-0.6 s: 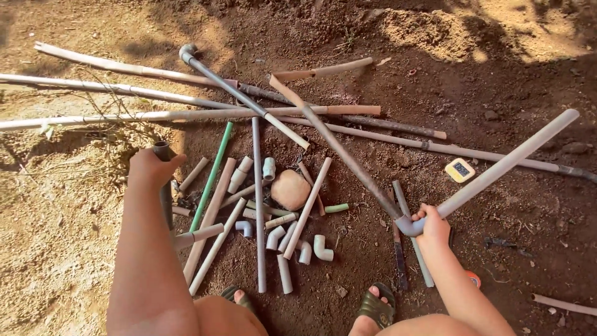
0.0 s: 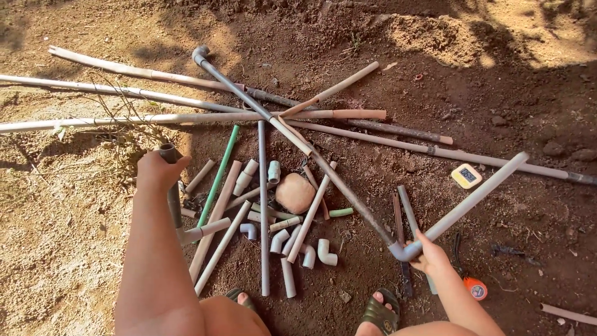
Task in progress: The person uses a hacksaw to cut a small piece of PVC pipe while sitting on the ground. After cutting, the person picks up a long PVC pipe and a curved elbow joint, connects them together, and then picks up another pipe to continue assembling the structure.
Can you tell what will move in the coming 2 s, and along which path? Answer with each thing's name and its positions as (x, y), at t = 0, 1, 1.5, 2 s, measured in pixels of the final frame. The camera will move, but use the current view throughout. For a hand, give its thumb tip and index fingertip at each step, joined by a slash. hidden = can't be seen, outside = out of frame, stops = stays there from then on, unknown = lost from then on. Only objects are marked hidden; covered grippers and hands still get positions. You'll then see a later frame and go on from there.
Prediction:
zigzag PVC pipe assembly with blue-grey elbow: (343, 189) (332, 197) stops
grey PVC pipe with elbow and white end: (250, 101) (250, 101) (256, 101) (274, 87)
dark grey PVC pipe with light side branch: (174, 205) (165, 221) (159, 222) (152, 224)
left hand: (189, 163)/(178, 167) (174, 181)/(163, 192) unknown
right hand: (418, 229)/(418, 239) (311, 157)/(319, 146) (304, 157)/(311, 154) (335, 117)/(337, 114)

